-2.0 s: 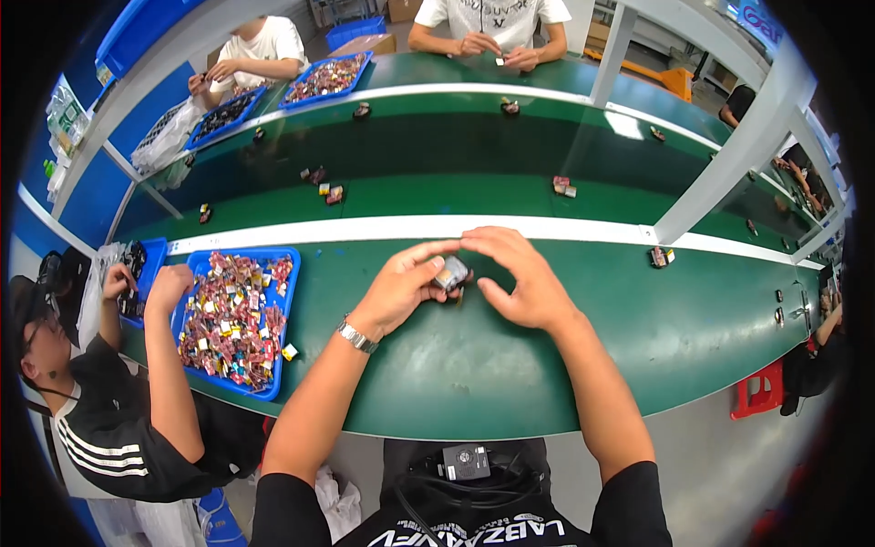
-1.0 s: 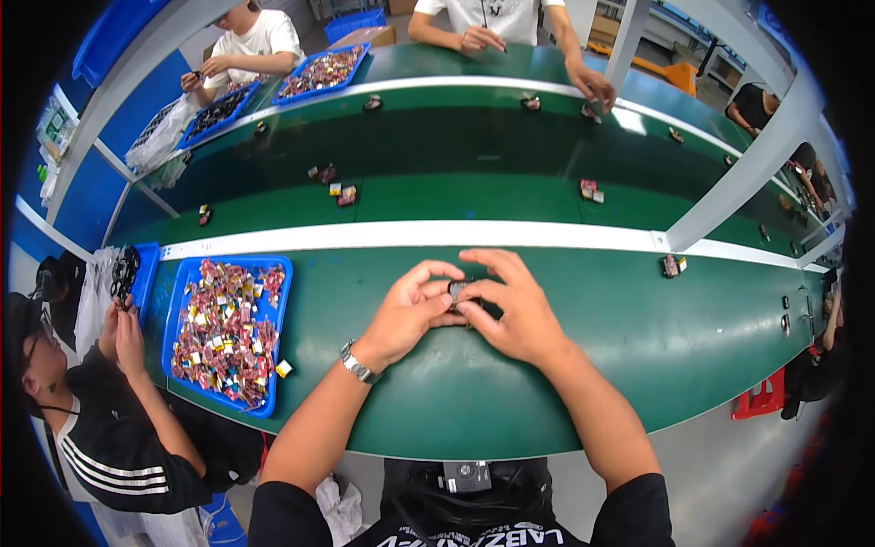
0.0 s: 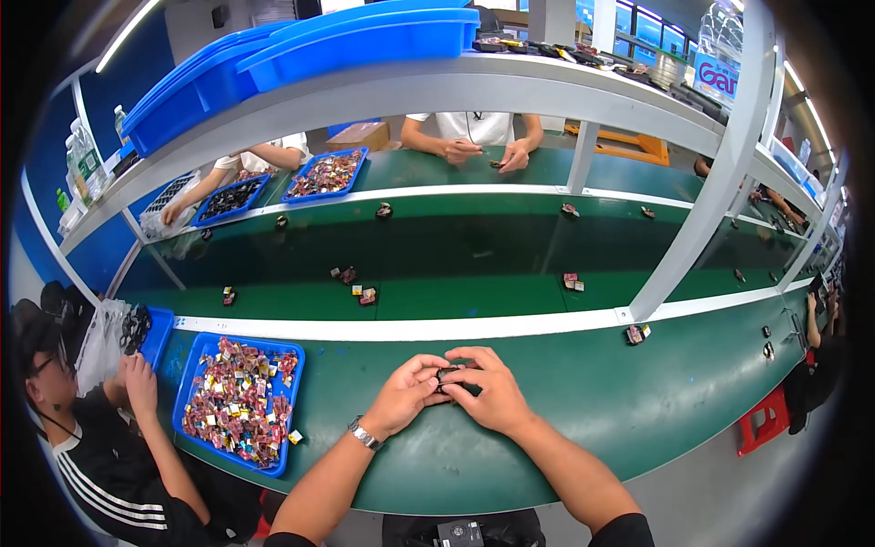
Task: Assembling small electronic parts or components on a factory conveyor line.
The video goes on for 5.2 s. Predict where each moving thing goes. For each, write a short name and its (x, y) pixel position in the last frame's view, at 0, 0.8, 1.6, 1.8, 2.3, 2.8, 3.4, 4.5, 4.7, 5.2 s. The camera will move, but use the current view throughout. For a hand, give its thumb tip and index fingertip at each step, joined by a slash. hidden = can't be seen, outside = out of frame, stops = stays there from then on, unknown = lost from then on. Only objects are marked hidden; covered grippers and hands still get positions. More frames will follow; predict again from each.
black casing with red circuit board and battery: (450, 379) (448, 381) (444, 381) (442, 382) (441, 386) (444, 390) (507, 293) (532, 297) stops
black casing with red circuit board and battery: (366, 295) (366, 295) (366, 295) (366, 295) (366, 295) (366, 295) (366, 295) (444, 401) (437, 387) (441, 385)
right hand: (450, 388)/(446, 379) (450, 389)/(442, 378) (454, 383)/(449, 374) (451, 384)/(447, 373) (452, 382)/(451, 373) (449, 378)/(449, 365) (513, 284)/(517, 282) (458, 402)/(450, 368) (454, 395)/(451, 362) (454, 384)/(450, 370)

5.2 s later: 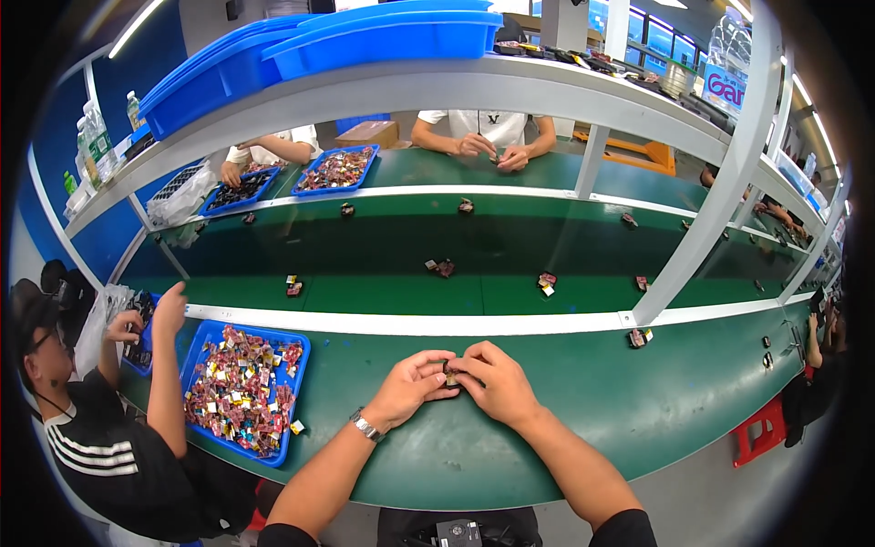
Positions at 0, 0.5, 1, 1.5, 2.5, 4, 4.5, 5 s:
black casing with red circuit board and battery: (451, 375) (445, 373) (451, 373) (442, 379) (456, 381) (471, 369) stops
right hand: (460, 378)/(456, 364) (459, 377)/(458, 367) (458, 375)/(457, 353) (460, 382)/(455, 371) (458, 388)/(455, 382) (450, 382)/(446, 372) stops

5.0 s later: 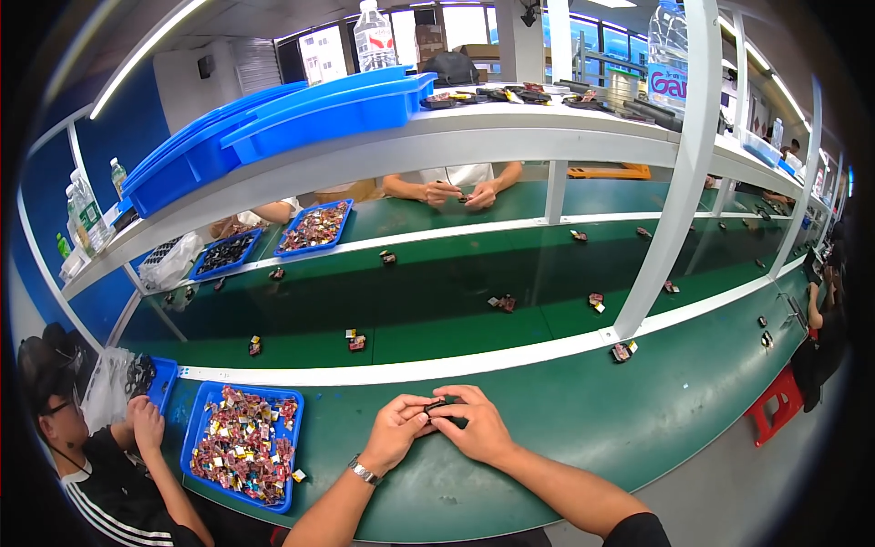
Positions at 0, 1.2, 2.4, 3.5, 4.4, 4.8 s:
black casing with red circuit board and battery: (440, 410) (427, 410) (419, 415) (427, 421) (415, 414) (411, 411)
right hand: (438, 421)/(432, 412) (438, 424)/(429, 413) (444, 418)/(440, 409) (444, 416)/(440, 400) stops

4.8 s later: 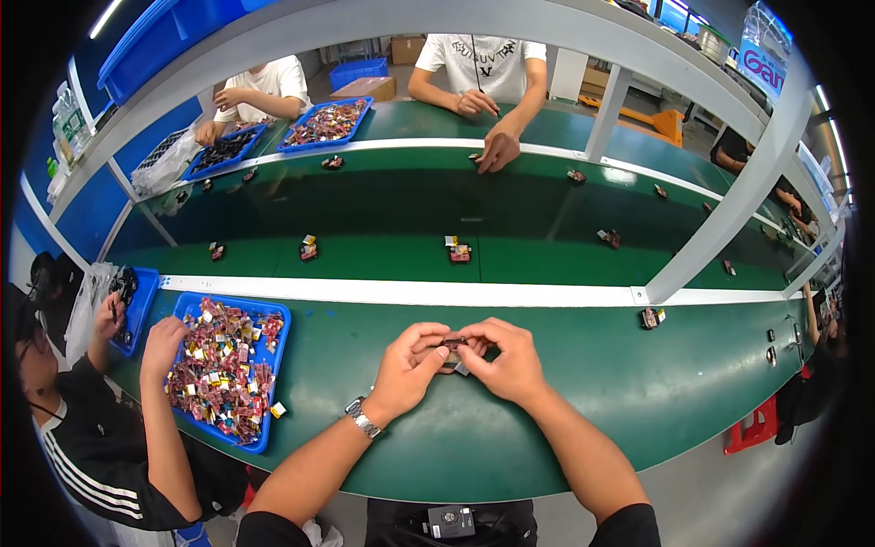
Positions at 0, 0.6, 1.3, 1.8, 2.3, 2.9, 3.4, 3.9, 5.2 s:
black casing with red circuit board and battery: (453, 353) (531, 246) (636, 255) stops
black casing with red circuit board and battery: (459, 252) (459, 252) (463, 341) (450, 349) (449, 346) (452, 346) (453, 353) (461, 349) (463, 346)
left hand: (443, 349)/(447, 335) (442, 351)/(447, 347) (424, 326)/(441, 329) (439, 344)/(454, 328) (439, 348)/(448, 325) (441, 355)/(455, 328) (448, 364)/(458, 333) (443, 357)/(454, 337) (432, 347)/(443, 331)
right hand: (466, 344)/(466, 333) (523, 244)/(540, 235) (464, 352)/(480, 318) (461, 353)/(468, 329) (459, 352)/(457, 336) (464, 361)/(457, 346) (461, 360)/(459, 352) (458, 364)/(456, 354) (450, 360)/(446, 346)

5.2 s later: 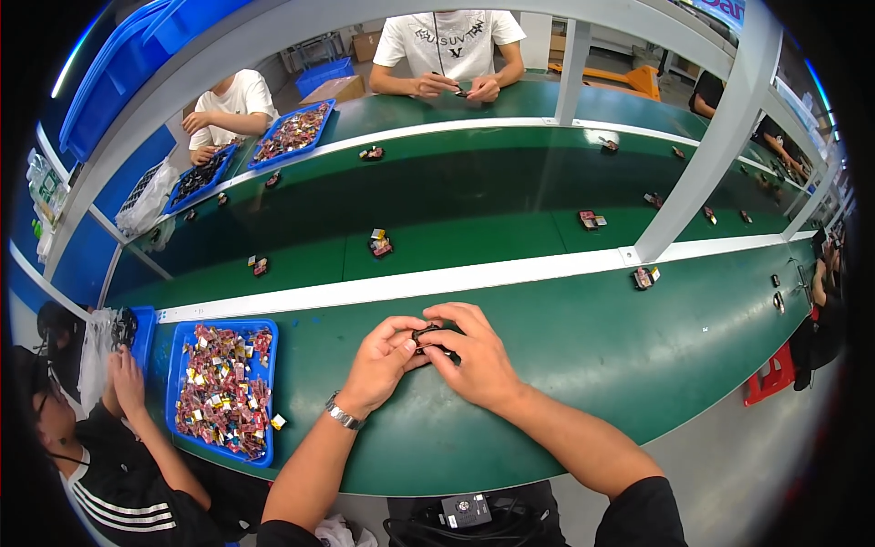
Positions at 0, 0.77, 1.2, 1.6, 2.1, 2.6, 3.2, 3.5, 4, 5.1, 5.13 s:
black casing with red circuit board and battery: (429, 339) (414, 341) (410, 342) (413, 344) (417, 343) (419, 343) (490, 254) (487, 219) (571, 219) stops
black casing with red circuit board and battery: (380, 245) (380, 245) (380, 245) (380, 245) (380, 245) (380, 245) (380, 245) (380, 245) (403, 236) (371, 349) (372, 348)
left hand: (411, 341)/(421, 323) (414, 337)/(423, 318) (416, 338)/(427, 321) (422, 340)/(431, 324) (419, 337)/(426, 324) (423, 344)/(427, 325) (422, 344)/(427, 330) (427, 347)/(434, 340) (422, 336)/(430, 329) (415, 334)/(426, 316) (415, 335)/(426, 316)
right hand: (431, 352)/(423, 338) (437, 342)/(432, 332) (438, 342)/(432, 331) (438, 343)/(432, 332) (436, 340)/(434, 321) (438, 340)/(435, 322) (513, 247)/(515, 241) (498, 222)/(509, 206) (459, 255)/(477, 225) (436, 350)/(438, 325) (438, 350)/(439, 324)

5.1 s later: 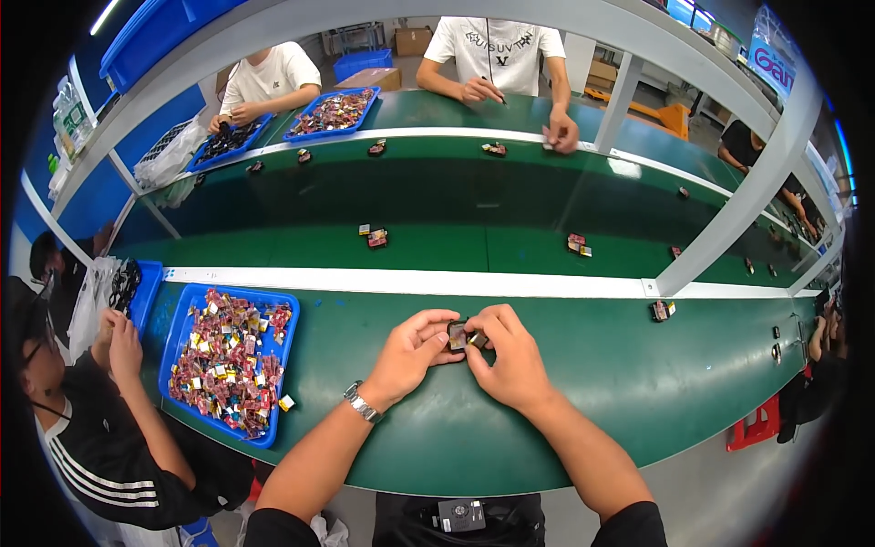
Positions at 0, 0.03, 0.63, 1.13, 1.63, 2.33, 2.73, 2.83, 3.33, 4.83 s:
black casing with red circuit board and battery: (461, 336) (462, 335) (458, 334) (463, 340) (467, 335) (468, 332) (480, 332) stops
left hand: (445, 332)/(457, 316) (445, 332)/(457, 316) (447, 335)/(460, 316) (455, 349)/(466, 321) (452, 344)/(463, 324) (449, 338)/(460, 323) stops
right hand: (464, 350)/(471, 326) (466, 351)/(472, 326) (472, 349)/(466, 339) (469, 350)/(467, 341) (467, 352)/(465, 341) (464, 352)/(458, 339) (467, 352)/(461, 339) (467, 352)/(460, 340) (464, 354)/(457, 341) (466, 344)/(468, 335)

